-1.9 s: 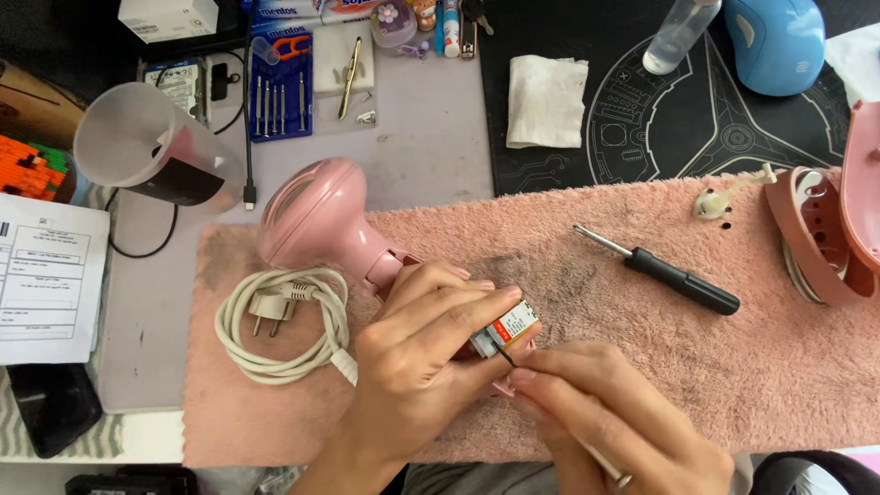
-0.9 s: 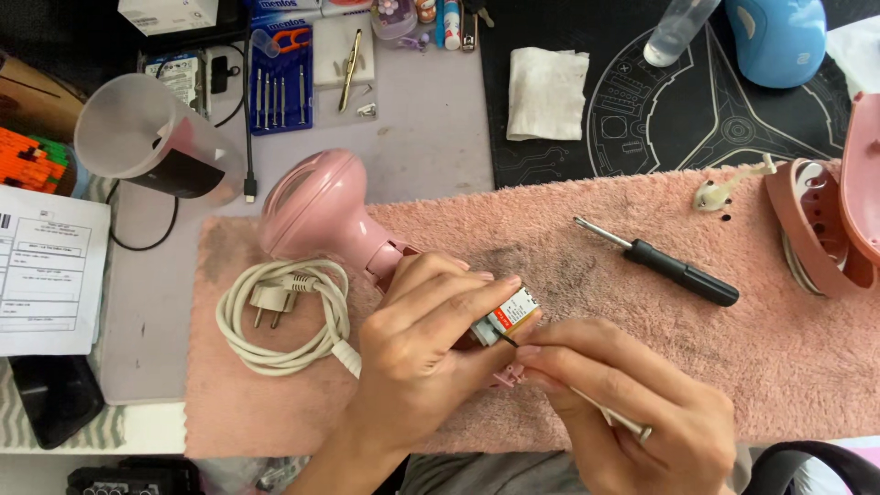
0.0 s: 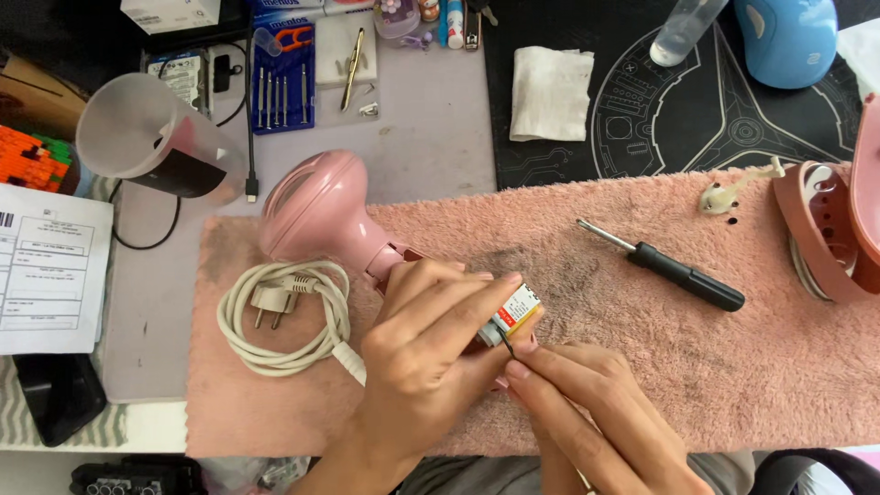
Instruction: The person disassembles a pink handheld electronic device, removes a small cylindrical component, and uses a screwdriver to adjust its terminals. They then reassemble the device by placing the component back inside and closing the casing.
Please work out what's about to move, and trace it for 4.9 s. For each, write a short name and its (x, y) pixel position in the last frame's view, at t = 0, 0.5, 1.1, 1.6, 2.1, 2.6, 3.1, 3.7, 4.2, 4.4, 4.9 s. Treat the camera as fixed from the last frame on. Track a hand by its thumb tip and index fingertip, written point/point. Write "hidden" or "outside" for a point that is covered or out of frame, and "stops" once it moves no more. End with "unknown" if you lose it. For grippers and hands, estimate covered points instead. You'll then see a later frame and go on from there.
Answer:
pink handheld steamer body: (351, 232) (351, 232) (351, 232) (351, 232) (351, 232) (351, 232) (348, 240) (346, 223) (344, 210) (401, 219) (630, 261)
small yellow and silver pump component: (510, 313) (511, 318) (507, 328) (509, 314) (430, 235) (508, 382) (458, 369) (468, 366) hidden hidden hidden
thin silver precision screwdriver: (547, 418) (581, 405) (624, 404) (680, 335) (700, 315) (526, 139) (541, 143) stops
curved pink top cover: (294, 194) (294, 194) (294, 194) (294, 194) (294, 194) (294, 194) (277, 197) (258, 150) (276, 119) (382, 161) (701, 231)
left hand: (534, 324)/(517, 278) (529, 330)/(518, 283) (538, 336)/(530, 304) (536, 331)/(532, 284) (465, 276)/(441, 198) (503, 405)/(512, 368) (344, 317)/(345, 265) (305, 274)/(334, 232) (338, 296)/(341, 232) (437, 329)/(430, 241) (604, 368)/(614, 290)
right hand: (526, 390)/(507, 370) (531, 374)/(519, 369) (571, 389)/(568, 373) (638, 336)/(649, 326) (636, 302)/(644, 277) (514, 146)/(505, 138) (421, 302)/(414, 248) (421, 359)/(423, 228) (411, 365)/(413, 242) (461, 373)/(477, 277) (620, 463)/(753, 118)

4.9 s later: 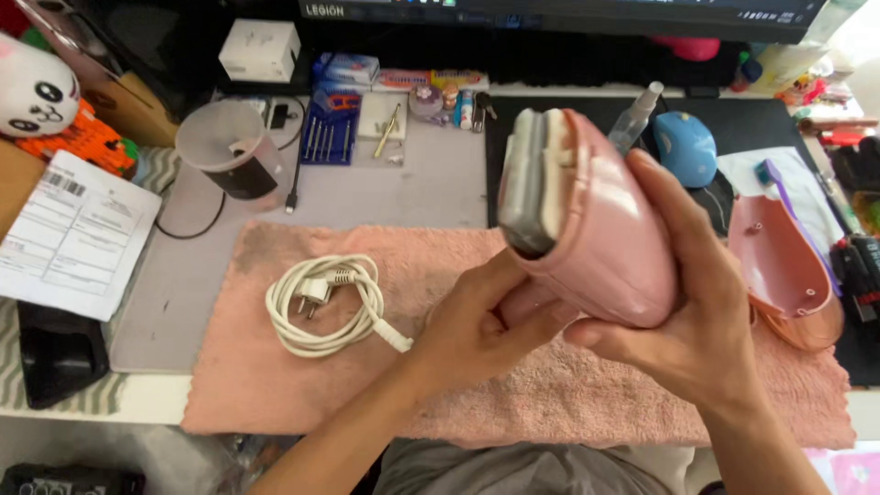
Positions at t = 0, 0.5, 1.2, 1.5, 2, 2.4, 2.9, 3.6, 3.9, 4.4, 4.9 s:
pink handheld steamer body: (584, 247) (632, 285) (518, 200) (523, 246) (509, 295) (510, 298) (546, 311) (547, 277) (556, 294) (570, 306) (572, 318)
curved pink top cover: (622, 227) (702, 287) (520, 166) (530, 231) (507, 275) (501, 282) (532, 299) (529, 268) (537, 288) (552, 304) (551, 315)
left hand: (568, 304)/(575, 259) (580, 344)/(596, 278) (520, 275)/(514, 295) (544, 317)/(526, 307) (507, 378)/(492, 318) (421, 333)/(412, 322) (533, 396)/(534, 215) (522, 344)/(552, 214) (555, 355)/(583, 233) (533, 362)/(574, 259) (522, 383)/(608, 253)
right hand: (577, 347)/(639, 164) (628, 381)/(718, 226) (495, 254)/(552, 95) (528, 316)/(543, 151) (497, 368)/(531, 221) (506, 383)/(555, 227) (555, 389)/(601, 243) (555, 350)/(596, 228) (543, 359)/(589, 235) (548, 361)/(596, 250) (545, 367)/(588, 274)

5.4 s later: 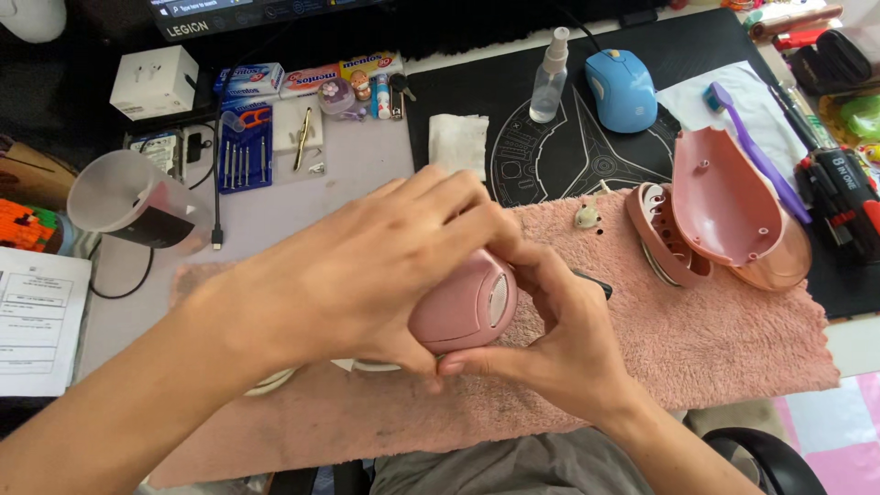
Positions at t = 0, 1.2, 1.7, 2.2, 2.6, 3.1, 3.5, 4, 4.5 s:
pink handheld steamer body: (465, 309) (423, 263) (417, 269) stops
curved pink top cover: (447, 302) (237, 260) (384, 231) outside (742, 104) (619, 169) (578, 159) stops
blue computer mouse: (620, 91) (620, 91) (620, 91) (620, 91) (620, 91) (620, 91) (618, 84) (671, 24) (675, 27)
left hand: (435, 388)/(491, 255) (144, 251)/(209, 129) (402, 337)/(298, 189) (401, 295)/(379, 261) (368, 272)/(371, 259) (370, 289)/(373, 288) (338, 279)/(348, 282) (287, 320)/(309, 292) (333, 324)/(338, 292)
right hand: (451, 369)/(490, 250) (452, 350)/(482, 202) (460, 242)/(435, 210) outside (792, 72)/(806, 33) (630, 120)/(674, 146) (588, 113)/(639, 41) (699, 57)/outside (599, 138)/(601, 120)

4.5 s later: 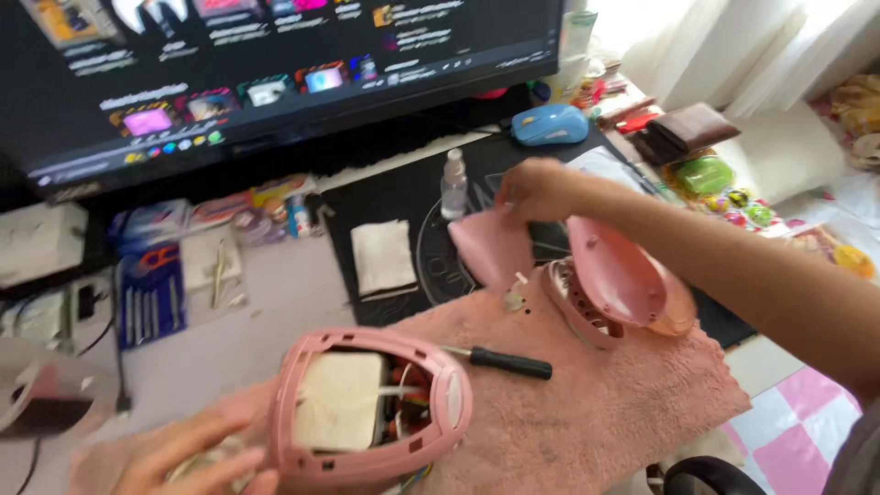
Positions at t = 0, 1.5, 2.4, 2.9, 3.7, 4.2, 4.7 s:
pink handheld steamer body: (369, 407) (369, 407) (346, 418) (334, 397) (349, 422) (397, 408) (394, 423)
black-handled screwdriver: (495, 360) hidden (523, 365) (551, 402) (546, 418) hidden hidden
curved pink top cover: (492, 245) (514, 230) stops
left hand: (289, 485)/(289, 449) outside/(247, 365) outside/(286, 387) outside/(280, 378) (186, 477)/(309, 350) (293, 431)/(421, 421) (310, 430)/(414, 428)
right hand: (511, 224)/(508, 207) (477, 407)/(469, 395) (523, 384)/(519, 364) (552, 411)/(532, 383) (526, 424)/(509, 389) unknown

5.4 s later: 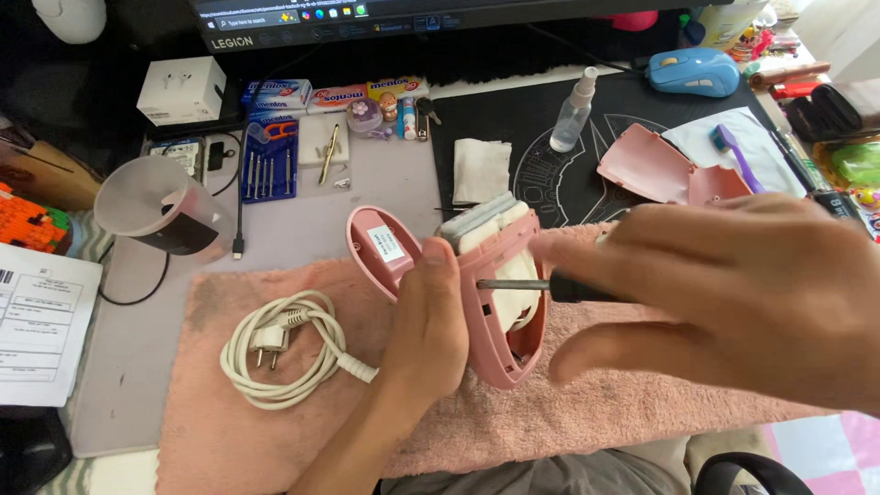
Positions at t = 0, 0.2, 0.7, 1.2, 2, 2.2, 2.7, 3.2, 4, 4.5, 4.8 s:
pink handheld steamer body: (488, 286) (482, 284) (481, 280) (480, 279) (447, 283) (446, 284) (444, 287) (447, 285) (435, 288) stops
black-handled screwdriver: (591, 289) (563, 277) (593, 256) (592, 258) (594, 230) (591, 227) (566, 224) (566, 223) (544, 227) stops
left hand: (437, 242)/(470, 310) (430, 236)/(472, 306) (425, 235)/(469, 305) (414, 230)/(450, 308) (348, 239)/(437, 212) (346, 240)/(436, 212) (345, 238)/(433, 216) (358, 226)/(436, 211) (370, 225)/(449, 213) (373, 220)/(451, 230) (370, 219)/(450, 224)
right hand: (573, 319)/(585, 273) (566, 261)/(567, 253) (577, 260)/(563, 252) (595, 265)/(578, 271) (565, 228)/(578, 233) (553, 222)/(592, 249) (572, 251)/(542, 242) (544, 193)/(638, 263) (538, 210)/(613, 259) (568, 224)/(526, 193) (540, 194)/(617, 278)

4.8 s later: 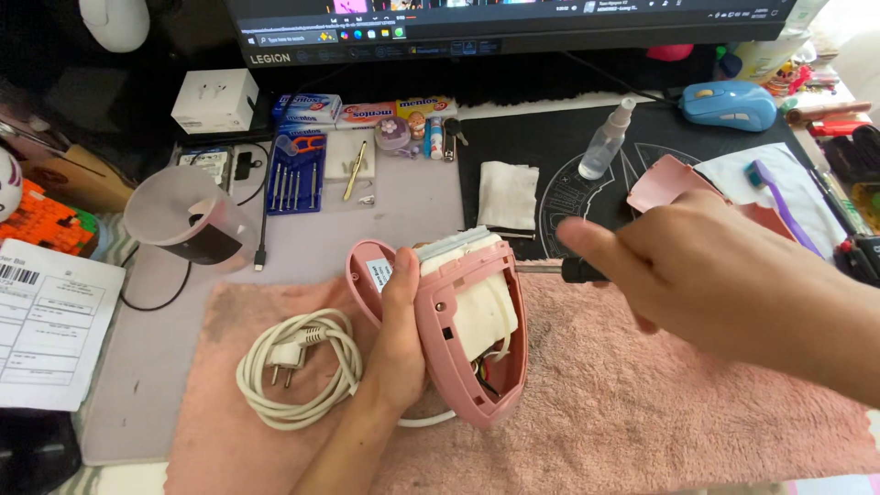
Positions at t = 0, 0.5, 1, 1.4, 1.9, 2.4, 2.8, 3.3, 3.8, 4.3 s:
black-handled screwdriver: (583, 269) (601, 263) (601, 263) (594, 264) (597, 266) (601, 264) (603, 257) (593, 247) (614, 253) (620, 251)
left hand: (403, 250)/(481, 256) (411, 251)/(479, 256) (418, 252)/(481, 261) (413, 254)/(479, 262) (409, 256)/(470, 266) (408, 252)/(476, 268) (407, 254)/(472, 264) (409, 254)/(461, 263) (411, 253)/(472, 262) (409, 252)/(473, 263)
right hand: (579, 234)/(659, 328) (575, 287)/(565, 254) (581, 283)/(568, 258) (579, 279)/(566, 267) (572, 282)/(566, 264) (568, 289)/(564, 246) (573, 281)/(572, 234) (571, 276)/(559, 244) (563, 277)/(574, 233) (574, 252)/(600, 262)

